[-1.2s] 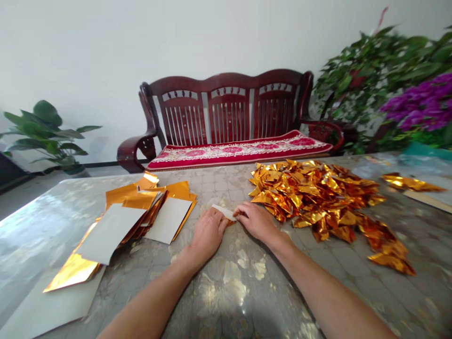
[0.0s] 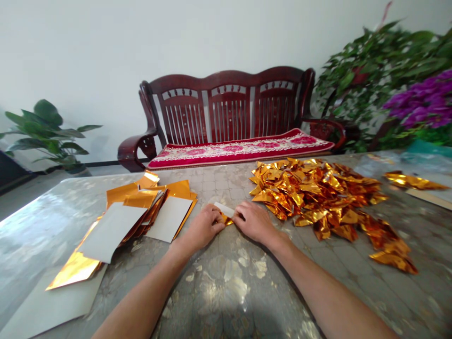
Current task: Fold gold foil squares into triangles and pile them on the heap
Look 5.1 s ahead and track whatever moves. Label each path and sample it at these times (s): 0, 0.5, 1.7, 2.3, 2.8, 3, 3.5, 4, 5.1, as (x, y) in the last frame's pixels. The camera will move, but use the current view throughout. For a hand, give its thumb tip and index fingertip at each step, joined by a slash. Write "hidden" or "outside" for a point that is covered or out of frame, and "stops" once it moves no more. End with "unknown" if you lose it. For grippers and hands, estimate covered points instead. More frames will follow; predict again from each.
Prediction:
folded gold foil paper: (226, 214) (225, 214) (225, 214) (226, 213) (226, 214) (229, 218) (228, 218) (227, 218) (229, 223)
left hand: (223, 222)/(221, 228) (223, 219)/(222, 226) (222, 221)/(220, 221) (226, 226)/(230, 221) (229, 227)/(233, 222) (224, 224)/(231, 223) (228, 230)/(230, 230) (228, 238)/(229, 234) (220, 225)/(219, 221)

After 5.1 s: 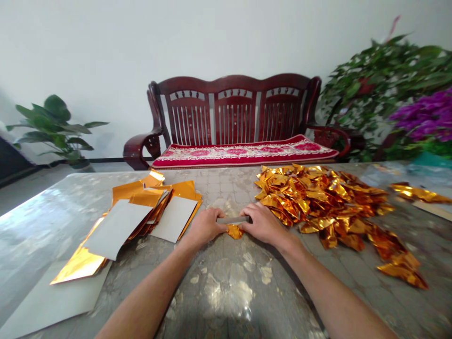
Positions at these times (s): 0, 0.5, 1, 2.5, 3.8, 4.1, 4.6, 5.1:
left hand: (225, 227)/(224, 224) (224, 224)/(225, 229) (223, 232)/(224, 236) (226, 223)/(225, 225) (231, 218)/(235, 226) (232, 219)/(237, 224) (234, 223)/(241, 223) (234, 223)/(239, 228)

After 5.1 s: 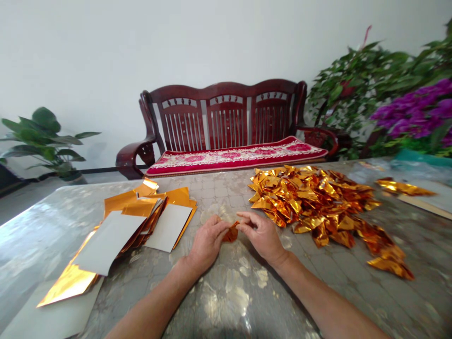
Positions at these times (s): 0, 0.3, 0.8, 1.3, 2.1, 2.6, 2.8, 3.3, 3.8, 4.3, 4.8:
folded gold foil paper: (232, 232) (231, 234) (233, 233) (232, 231) (232, 236) (231, 236) (231, 239) (230, 243) stops
right hand: (239, 224)/(236, 217) (238, 225)/(237, 229) (241, 221)/(242, 230) (236, 232)/(231, 220) (236, 226)/(234, 226) (236, 228)/(234, 231) (237, 228)/(234, 231) (237, 229)/(229, 230) (236, 230)/(228, 230) (236, 229)/(228, 230) (233, 226)/(231, 229)

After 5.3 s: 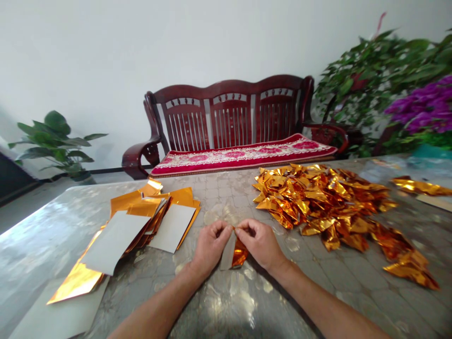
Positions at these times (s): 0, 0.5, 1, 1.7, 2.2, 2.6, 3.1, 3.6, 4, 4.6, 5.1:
folded gold foil paper: (234, 250) (234, 250) (231, 250) (232, 253) (236, 246) (230, 242) (225, 241) (228, 238) stops
left hand: (232, 227)/(231, 237) (232, 229)/(234, 229) (229, 229)/(232, 231) (229, 230)/(231, 232) (240, 233)/(234, 228) (232, 241)/(231, 226) (226, 244)/(230, 222) (226, 241)/(223, 234) (227, 244)/(221, 240) (222, 234)/(219, 231) (228, 242)/(223, 244)

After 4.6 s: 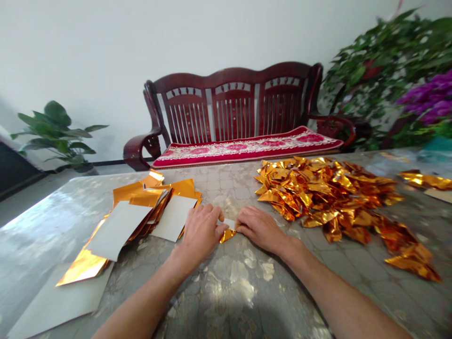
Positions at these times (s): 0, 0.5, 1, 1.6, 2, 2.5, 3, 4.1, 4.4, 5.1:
left hand: (223, 225)/(220, 222) (229, 232)/(224, 235) (227, 229)/(227, 230) (228, 227)/(227, 232) (228, 229)/(229, 228) (228, 229)/(232, 231) (229, 230)/(232, 231) (230, 233)/(234, 234) (231, 232)/(235, 232) (193, 223)/(209, 217)
right hand: (237, 227)/(240, 229) (238, 227)/(239, 230) (238, 226)/(240, 229) (238, 225)/(241, 228) (239, 223)/(241, 227) (240, 223)/(241, 226) (241, 223)/(241, 226) (240, 224)/(237, 220) (242, 220)/(239, 219) (239, 227)/(237, 230)

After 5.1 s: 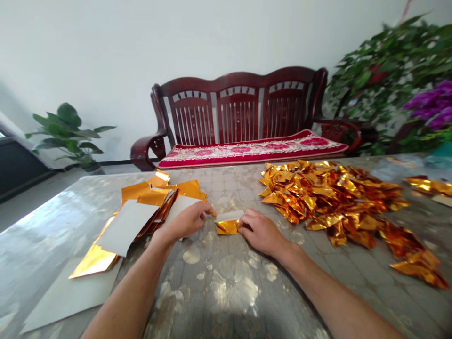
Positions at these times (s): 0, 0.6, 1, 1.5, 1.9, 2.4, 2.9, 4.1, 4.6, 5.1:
folded gold foil paper: (229, 223) (231, 222) (232, 223) (235, 225) (235, 225) (237, 225) (237, 225) (238, 228) (238, 229) (242, 222)
left hand: (198, 223)/(214, 217) (224, 222)/(223, 225) (225, 223)/(220, 211) (227, 227)/(225, 225) (226, 226)/(226, 221) (230, 225)/(244, 227) (229, 226)/(240, 227) (232, 229)/(232, 233) (236, 230)/(232, 222) (234, 224)/(232, 228)
right hand: (243, 228)/(241, 231) (241, 225)/(240, 230) (245, 221)/(234, 208) (244, 222)/(238, 209) (245, 222)/(239, 214) (242, 221)/(239, 214) (246, 215)/(245, 218) (255, 224)/(246, 228) (246, 224)/(250, 225) (245, 222)/(244, 223)

